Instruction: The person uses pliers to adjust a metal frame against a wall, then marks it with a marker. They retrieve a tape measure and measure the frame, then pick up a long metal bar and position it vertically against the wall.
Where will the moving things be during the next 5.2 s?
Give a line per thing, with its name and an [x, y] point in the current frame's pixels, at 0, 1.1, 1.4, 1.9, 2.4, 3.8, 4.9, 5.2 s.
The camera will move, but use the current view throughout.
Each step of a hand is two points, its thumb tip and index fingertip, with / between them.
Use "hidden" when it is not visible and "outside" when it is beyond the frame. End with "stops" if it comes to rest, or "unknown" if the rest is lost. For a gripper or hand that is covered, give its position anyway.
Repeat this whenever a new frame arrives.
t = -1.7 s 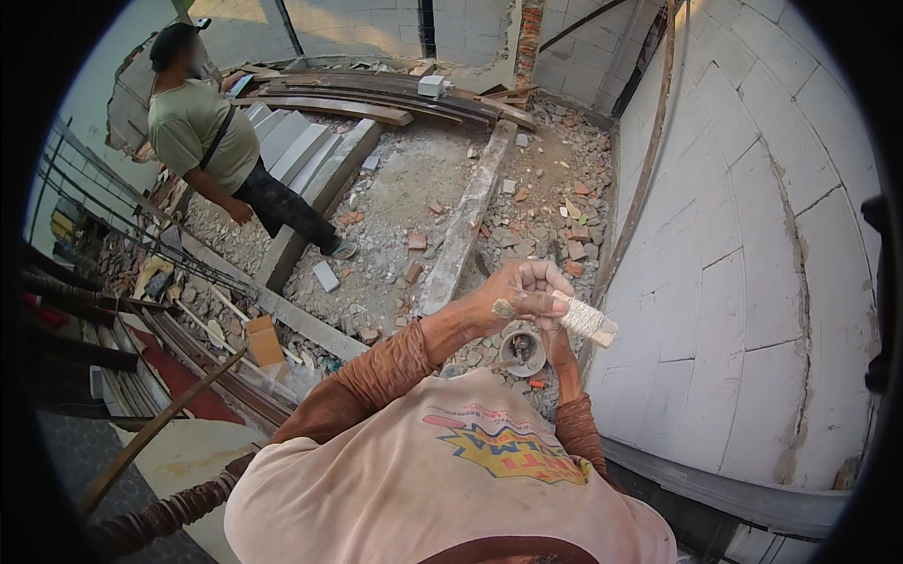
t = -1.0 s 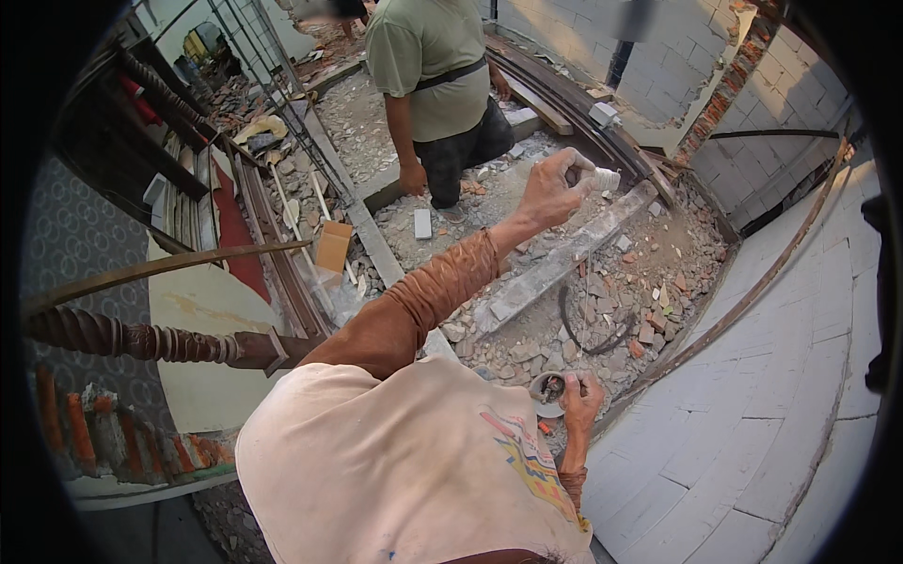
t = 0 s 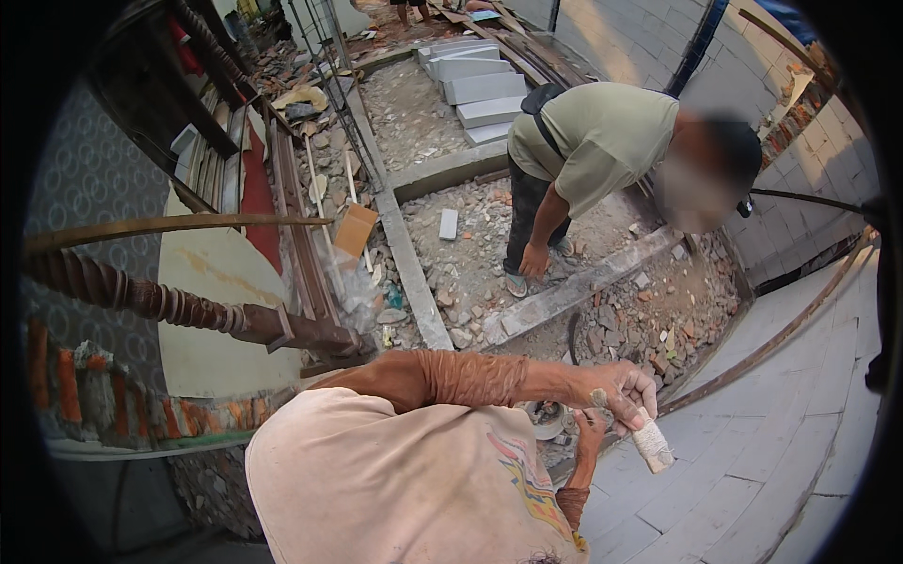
white string spool: [650, 443] [602, 430] [578, 352] [588, 356] [584, 386] [527, 413] stops
left hand: [638, 426]/[646, 417] [588, 409]/[593, 404] [573, 349]/[575, 342] [580, 361]/[582, 353] [571, 384]/[571, 376] [440, 432]/[448, 419] [451, 432]/[455, 416] [448, 427]/[453, 414]
right hand: [578, 415]/[577, 409] [612, 431]/[606, 429] [566, 436]/[565, 434] [546, 412]/[544, 415] [566, 404]/[558, 397] [518, 424]/[513, 425] [455, 453]/[459, 454] [453, 450]/[456, 450]

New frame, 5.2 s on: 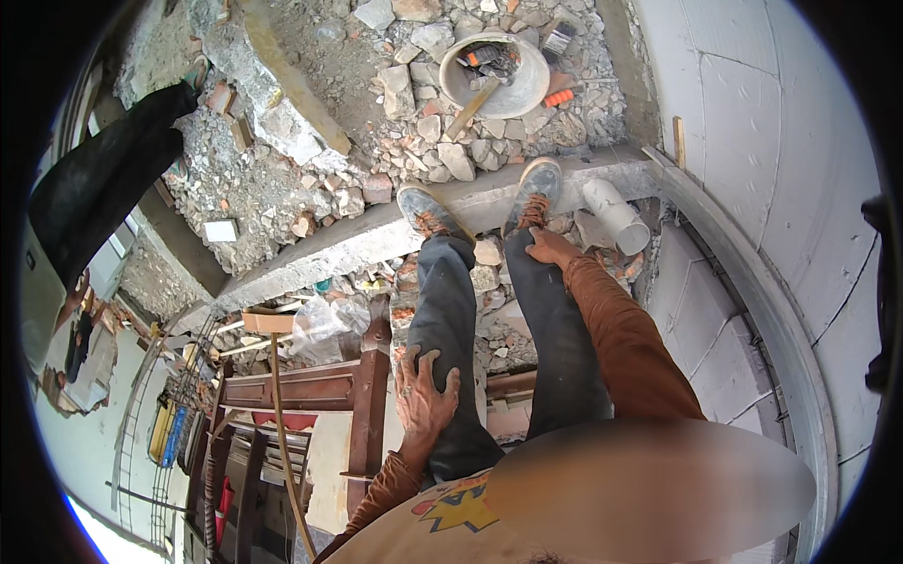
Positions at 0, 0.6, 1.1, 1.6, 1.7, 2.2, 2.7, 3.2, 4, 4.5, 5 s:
wooden-handled hammer: [473, 109] [473, 109] [468, 102] [507, 54] stops
dark green marking pencil: hidden hidden hidden hidden hidden hidden hidden hidden [456, 92] [520, 125] [637, 208]
left hand: [454, 374]/[434, 353] [426, 368]/[406, 350] [353, 256]/[360, 254] [461, 97]/[451, 93] [459, 93]/[453, 94] [459, 92]/[459, 93] [462, 94]/[462, 96] [463, 97]/[462, 101] [442, 108]/[440, 106] [379, 107]/[380, 111] [436, 73]/[427, 55]
right hand: [529, 247]/[533, 227] [487, 104]/[492, 98] [464, 123]/[464, 102] [523, 51]/[530, 46] [542, 49]/[549, 47] [496, 88]/[474, 74] [505, 91]/[503, 88] [485, 79]/[486, 80] [460, 85]/[458, 84] [481, 71]/[471, 70] [622, 206]/[617, 192]

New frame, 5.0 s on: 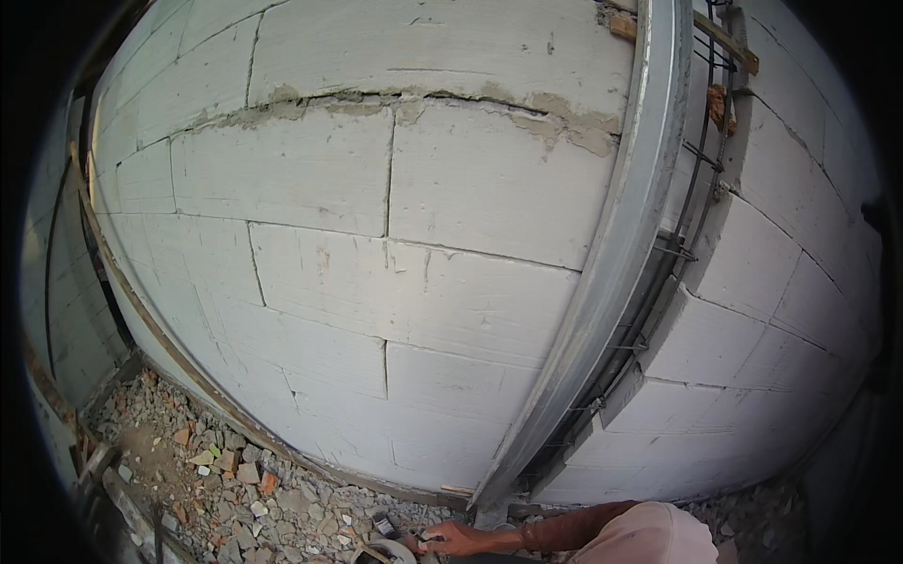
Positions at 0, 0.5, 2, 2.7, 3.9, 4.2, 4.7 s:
dark green marking pencil: [432, 539] [640, 324] [685, 36] [690, 43] [690, 43] [692, 37] [692, 47]
left hand: outside [599, 129]/[555, 107] [608, 54]/[590, 41] stops
right hand: [422, 545]/[424, 545] [619, 320]/[605, 324] [677, 25]/[681, 26] [682, 27]/[674, 31] [684, 26]/[680, 35] [682, 23]/[679, 32] [687, 37]/[685, 46]

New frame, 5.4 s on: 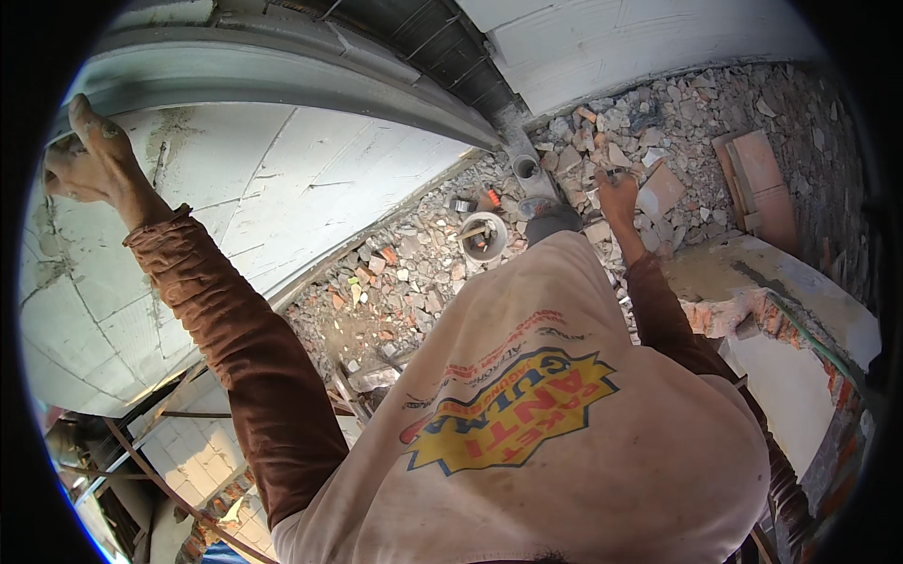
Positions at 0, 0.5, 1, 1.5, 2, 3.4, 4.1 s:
dark green marking pencil: [614, 176] [602, 193] [601, 208] [584, 177] [572, 156] [507, 138] [506, 135]
right hand: [595, 169]/[600, 182] [590, 192]/[594, 201] [590, 205]/[592, 214] [597, 214]/[595, 212] [567, 156]/[565, 153] [503, 138]/[503, 133] [505, 139]/[504, 134]

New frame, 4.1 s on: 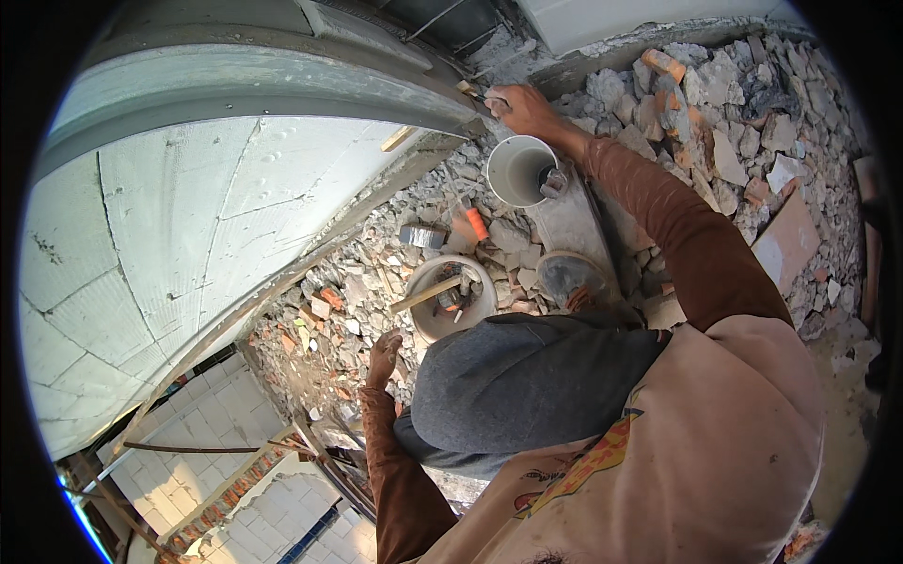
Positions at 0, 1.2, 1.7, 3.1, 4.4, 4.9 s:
dark green marking pencil: [492, 99] hidden hidden hidden outside [581, 501]
left hand: [398, 337]/[398, 332] [391, 302]/[386, 294] [320, 355]/[321, 332] [376, 450]/[380, 431] outside outside/[493, 558]
right hand: [491, 105]/[490, 97] [533, 76]/[537, 81] [577, 149]/[588, 151] unknown

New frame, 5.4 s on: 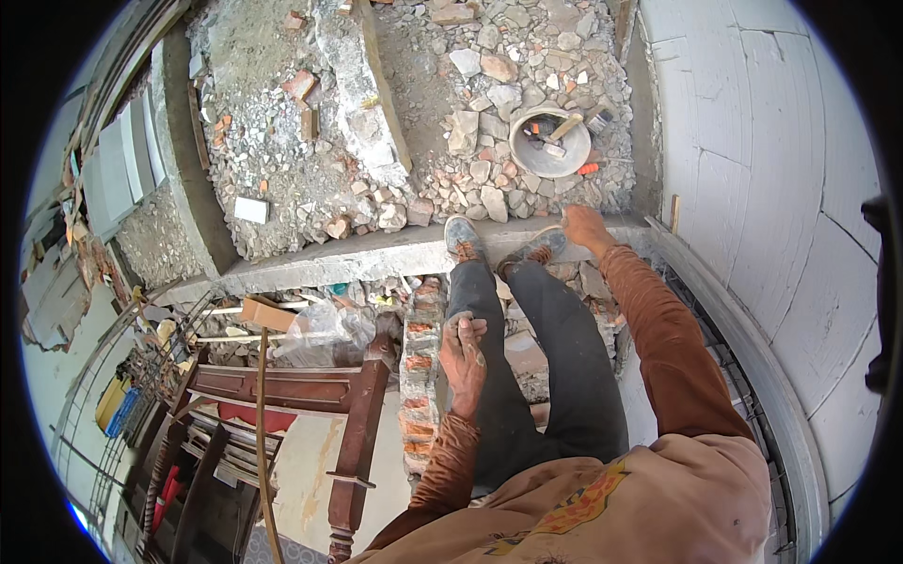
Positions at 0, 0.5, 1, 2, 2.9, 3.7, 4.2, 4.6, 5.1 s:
orange and black tape measure: [539, 128] [549, 139] [560, 151] [464, 438] [419, 499] [410, 440] [447, 409] [490, 505] [454, 470]
left hand: [463, 320]/[469, 316] [484, 296]/[499, 289] [467, 277]/[485, 270] [437, 324]/[468, 289] [386, 343]/[420, 297] [352, 353]/[402, 307] [390, 336]/[459, 296] [497, 356]/[538, 304] [471, 411]/[553, 352]
right hand: [566, 223]/[569, 218] [562, 126]/[561, 124] [556, 160]/[575, 141] [465, 415]/[446, 353] [445, 491]/[367, 429] [380, 413]/[368, 365] [467, 371]/[448, 343] [497, 486]/[499, 436] [482, 449]/[485, 418]

